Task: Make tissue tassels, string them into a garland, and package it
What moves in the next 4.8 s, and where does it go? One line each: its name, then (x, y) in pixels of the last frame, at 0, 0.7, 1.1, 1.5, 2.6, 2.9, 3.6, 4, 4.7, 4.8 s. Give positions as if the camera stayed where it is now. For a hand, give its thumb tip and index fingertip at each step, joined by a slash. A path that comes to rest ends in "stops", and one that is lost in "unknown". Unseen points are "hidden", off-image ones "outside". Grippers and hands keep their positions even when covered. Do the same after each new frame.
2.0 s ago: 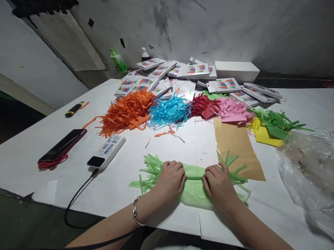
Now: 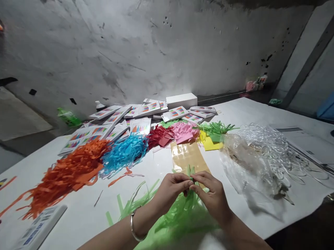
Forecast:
light green tissue tassel: (184, 205) (198, 194) (200, 188) (198, 192) (177, 226) (177, 224) (176, 229) (176, 230) (177, 234) (177, 234)
left hand: (195, 181)/(194, 186) (216, 148)/(216, 151) (234, 161)/(236, 166) (229, 156)/(225, 160) (159, 211)/(160, 219) (159, 216)/(159, 226) (159, 221)/(158, 224) (158, 220)/(158, 225) (156, 223)/(158, 227) (156, 223)/(157, 227)
right hand: (193, 185)/(189, 177) (215, 169)/(210, 173) (222, 174)/(214, 171) (221, 172)/(214, 169) (163, 216)/(162, 226) (162, 221)/(165, 235) (160, 222)/(158, 232) (163, 222)/(159, 227) (161, 224)/(159, 232) (161, 223)/(158, 231)

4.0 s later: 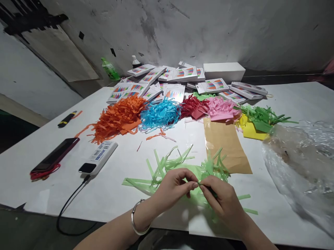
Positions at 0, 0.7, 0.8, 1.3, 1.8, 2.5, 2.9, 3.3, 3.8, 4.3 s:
light green tissue tassel: (206, 194) (206, 197) (206, 197) (208, 199) (210, 206) (210, 205) (207, 206) (195, 178) (149, 147) (149, 147)
light green tissue tassel: (183, 174) (183, 174) (183, 174) (183, 174) (183, 174) (183, 174) (183, 174) (183, 174) (190, 187) (192, 186)
left hand: (200, 184)/(196, 186) (194, 184)/(196, 187) (194, 184)/(195, 187) (198, 184)/(195, 187) (201, 187)/(197, 188) (199, 184)/(196, 187) (189, 180)/(190, 186) (164, 159)/(166, 160) (180, 213)/(187, 194) (181, 200)/(191, 201)
right hand: (203, 187)/(199, 189) (201, 187)/(199, 193) (201, 187)/(198, 191) (201, 186)/(199, 194) (200, 188)/(202, 197) (200, 185)/(198, 192) (201, 185)/(197, 191) (207, 183)/(204, 169) (192, 198)/(192, 187) (203, 201)/(191, 196)

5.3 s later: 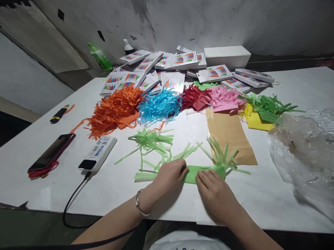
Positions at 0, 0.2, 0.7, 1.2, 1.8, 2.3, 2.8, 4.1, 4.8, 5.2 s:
light green tissue tassel: (193, 174) (194, 175) (196, 177) (193, 176) (195, 183) (197, 181) (193, 180) (195, 183) (209, 184) (219, 184)
left hand: (185, 168)/(184, 171) (188, 170)/(189, 164) (186, 176)/(185, 180) (185, 169)/(181, 174) (186, 178)/(186, 182) (183, 176)/(184, 178) (190, 179)/(189, 184) (196, 185)/(195, 185) unknown
right hand: (204, 185)/(195, 178) (205, 183)/(197, 179) (209, 180)/(206, 184) (206, 177)/(202, 177) (209, 182)/(206, 190) (211, 176)/(208, 178) (199, 181)/(197, 188) (208, 186)/(199, 186) unknown

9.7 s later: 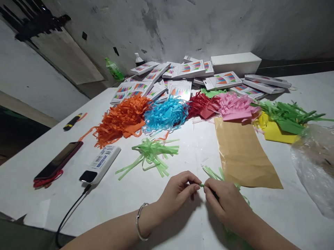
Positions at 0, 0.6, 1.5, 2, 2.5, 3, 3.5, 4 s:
light green tissue tassel: (218, 191) (219, 192) (218, 193) (218, 192) (209, 185) (181, 158) (157, 146) (157, 146)
yellow fringed tissue stack: (277, 131) (277, 131) (277, 131) (277, 131) (277, 131) (277, 131) (277, 131) (284, 125)
left hand: (201, 185)/(200, 186) (203, 188)/(199, 191) (203, 187)/(199, 189) (202, 186)/(199, 190) (194, 187)/(196, 186) (147, 143)/(150, 141) (250, 145)/(256, 140) (279, 120)/(275, 123)
right hand: (207, 188)/(211, 201) (206, 191)/(210, 205) (205, 189)/(207, 201) (204, 189)/(206, 202) (204, 193)/(206, 200) (212, 184)/(205, 170) (236, 177)/(240, 181) (254, 161)/(255, 164)

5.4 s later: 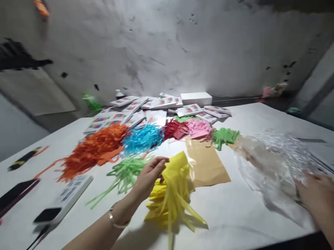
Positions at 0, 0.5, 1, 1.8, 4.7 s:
yellow fringed tissue stack: (172, 191) (167, 200) (171, 197) (172, 204) hidden
left hand: (167, 160)/(168, 161) (167, 172)/(172, 167) (169, 176)/(174, 171) (172, 185)/(174, 167) unknown
right hand: (292, 168)/(293, 178) (173, 176)/(172, 184) (177, 175)/(176, 175) (176, 181)/(171, 174) unknown

